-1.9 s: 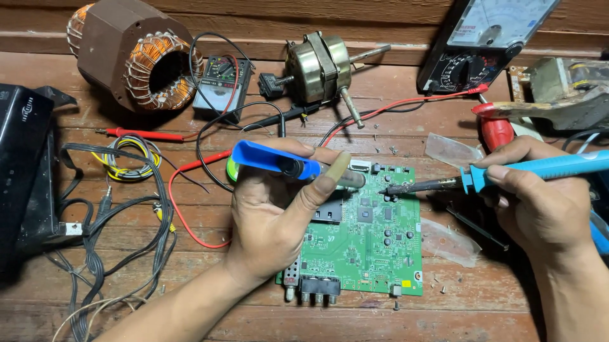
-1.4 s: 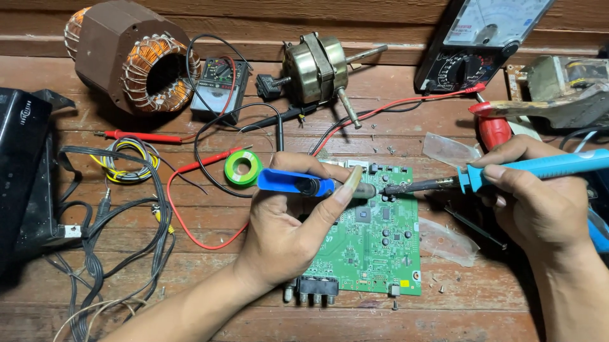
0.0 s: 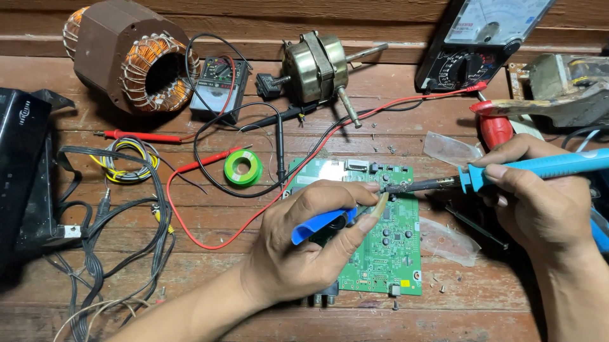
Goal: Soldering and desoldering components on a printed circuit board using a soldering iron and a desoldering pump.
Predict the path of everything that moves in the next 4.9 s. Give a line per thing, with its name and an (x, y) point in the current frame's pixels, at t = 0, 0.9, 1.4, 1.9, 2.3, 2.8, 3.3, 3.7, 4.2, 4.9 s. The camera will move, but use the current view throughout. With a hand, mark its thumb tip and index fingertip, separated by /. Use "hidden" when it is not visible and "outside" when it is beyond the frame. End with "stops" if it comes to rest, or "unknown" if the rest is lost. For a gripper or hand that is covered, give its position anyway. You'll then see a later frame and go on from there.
blue soldering iron: (501, 174) (499, 174) (501, 174) (506, 170) (500, 172) (494, 170) (498, 168) (514, 165) (538, 188) (500, 177)
blue and silver desoldering pump: (341, 218) (374, 243) (379, 226) (260, 194) (166, 186) (191, 179) (175, 169) (203, 200) (267, 200) (293, 198)
clear plastic cover: (452, 150) (452, 150) (452, 150) (452, 150) (452, 150) (452, 150) (452, 150) (452, 150) (521, 119) (463, 115)
left hand: (370, 223)/(363, 199) (368, 242)/(392, 218) (398, 228)/(395, 213) (300, 186)/(287, 174) (175, 234)/(214, 178) (162, 188)/(243, 183) (184, 157)/(207, 81) (226, 212)/(229, 142) (278, 207)/(296, 197) (345, 233)/(315, 198)
right hand: (492, 172)/(485, 167) (493, 171)/(485, 166) (494, 172)/(486, 169) (501, 165)/(490, 161) (493, 168)/(481, 163) (486, 166)/(476, 163) (492, 164)/(481, 156) (517, 160)/(497, 153) (550, 179)/(531, 174) (499, 172)/(486, 165)

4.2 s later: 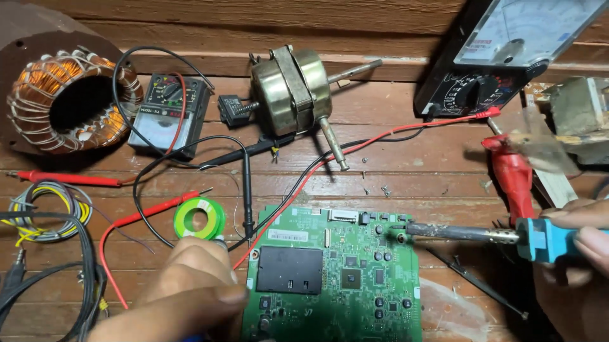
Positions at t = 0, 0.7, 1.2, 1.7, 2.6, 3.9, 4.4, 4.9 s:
blue soldering iron: (561, 240) (522, 238) outside outside (603, 295) (592, 285) (598, 284) (593, 286)
blue and silver desoldering pump: (207, 309) (260, 267) (262, 293) (259, 300) (260, 307) stops
green circuit board: (333, 285) (334, 287) (353, 292) stops
clear plastic cover: (540, 152) (478, 164) stops
left hand: (222, 324)/(253, 292) (326, 311)/(287, 268) (281, 310)/(296, 285) (280, 316)/(295, 291) (275, 321)/(296, 298) (277, 318)/(298, 296) (272, 319)/(296, 297) (278, 318)/(296, 298)
right hand: (578, 231)/(552, 222) (521, 234)/(503, 219) outside outside/(608, 277) outside/(594, 276) outside/(582, 265) outside/(586, 264) outside/(582, 262)

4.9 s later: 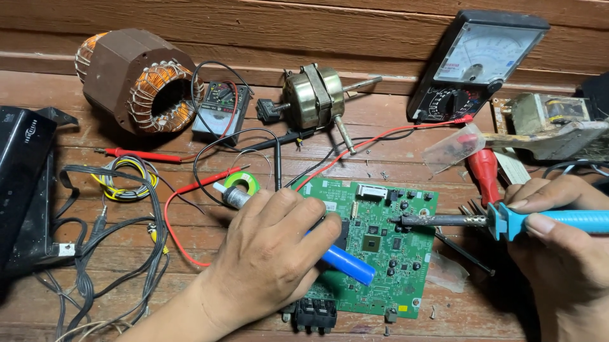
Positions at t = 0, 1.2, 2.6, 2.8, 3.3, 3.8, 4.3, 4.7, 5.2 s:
blue soldering iron: (527, 222) (528, 222) (527, 221) (524, 221) (532, 218) (565, 218) (536, 213) (510, 211) (492, 209)
blue and silver desoldering pump: (297, 235) (296, 234) (298, 234) (298, 234) (298, 234) (294, 227) (280, 224) (274, 223) (272, 225)
green circuit board: (360, 247) (360, 247) (361, 246) (360, 246) (361, 246) (361, 240) (346, 238) (343, 246) (341, 247)
left hand: (309, 246)/(325, 227) (308, 246)/(324, 226) (310, 241)/(328, 225) (315, 238)/(328, 225) (311, 241)/(327, 225) (307, 237)/(326, 215) (342, 240)/(320, 208) (335, 248)/(322, 207) (336, 246)/(317, 210)
right hand: (536, 226)/(522, 209) (537, 224)/(523, 211) (537, 223)/(522, 208) (533, 225)/(521, 210) (545, 219)/(527, 210) (583, 214)/(568, 208) (544, 216)/(526, 205) (511, 211)/(500, 195) (490, 208)/(483, 196)

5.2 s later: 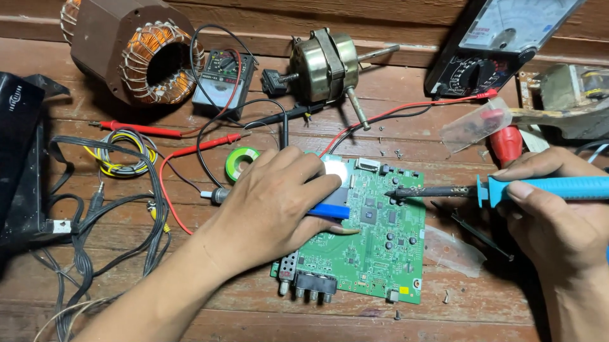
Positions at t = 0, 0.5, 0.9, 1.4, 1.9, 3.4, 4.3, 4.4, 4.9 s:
blue soldering iron: (516, 190) (513, 191) (512, 193) (512, 196) (512, 196) (565, 167) (572, 214) (552, 223) (553, 233)
blue and silver desoldering pump: (278, 204) (278, 203) (276, 202) (276, 202) (276, 202) (288, 179) (244, 224) (247, 214) (326, 182)
left hand: (346, 228)/(326, 189) (343, 219)/(329, 189) (346, 222)/(321, 194) (346, 223)/(319, 195) (347, 223)/(320, 195) (301, 183)/(313, 165) (279, 214)/(296, 169) (281, 204)/(297, 161) (325, 190)/(345, 165)
right hand: (515, 189)/(506, 177) (512, 190)/(504, 176) (511, 192)/(502, 178) (513, 198)/(501, 182) (513, 197)/(503, 183) (597, 180)/(564, 142) (568, 199)/(568, 199) (549, 214)/(552, 203) (553, 222)/(560, 206)

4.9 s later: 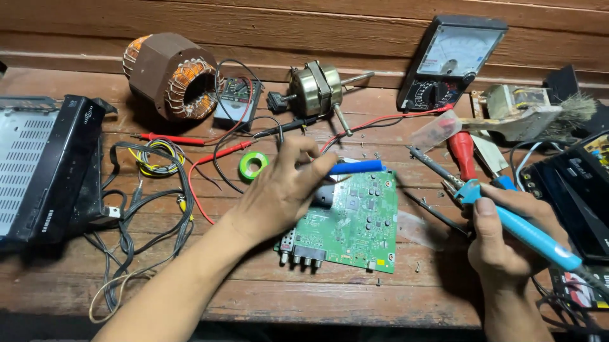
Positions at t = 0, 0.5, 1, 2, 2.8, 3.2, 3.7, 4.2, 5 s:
blue soldering iron: (487, 207) (476, 222) (472, 220) (477, 217) (479, 215) (481, 214) (481, 212) (472, 205) (410, 180)
blue and silver desoldering pump: (319, 171) (367, 125) (393, 116) (394, 125) stops
thin piece of solder wire: hidden hidden hidden hidden (274, 155) (263, 165) (361, 187) (358, 180) (367, 202)
left hand: (319, 181)/(333, 159) (370, 135)/(382, 114) (400, 118)/(404, 118) (223, 133)/(241, 118) (272, 177)/(266, 186) (234, 184)/(253, 166) (349, 190)/(355, 185) (353, 179)/(345, 188) (345, 187)/(345, 196)
right hand: (485, 198)/(491, 188) (465, 215)/(468, 205) (464, 212)/(466, 204) (476, 215)/(477, 203) (477, 209)/(478, 202) (477, 207)/(482, 202) (474, 205)/(477, 198) (451, 210)/(449, 195) (391, 208)/(386, 193)

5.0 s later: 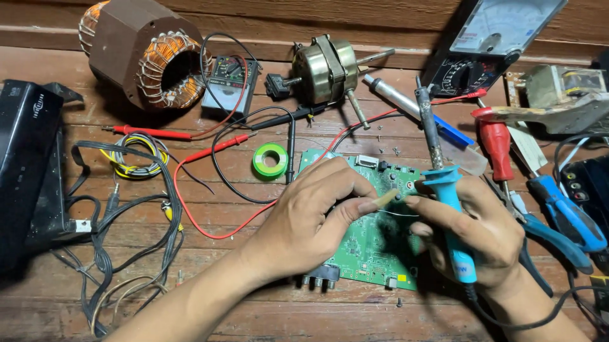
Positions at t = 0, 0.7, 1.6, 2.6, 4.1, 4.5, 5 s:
blue soldering iron: (444, 185) (447, 187) (504, 253) (473, 272) stops
thin piece of solder wire: (392, 213) (402, 219) (368, 192) (368, 199) stops
left hand: (369, 199)/(367, 207) (374, 220)/(388, 218) (357, 200)/(339, 205) (360, 208)/(345, 205) stops
right hand: (420, 219)/(413, 199) (421, 220)/(413, 207) (511, 254)/(486, 228) (475, 285)/(450, 250) (472, 276)/(451, 250) stops

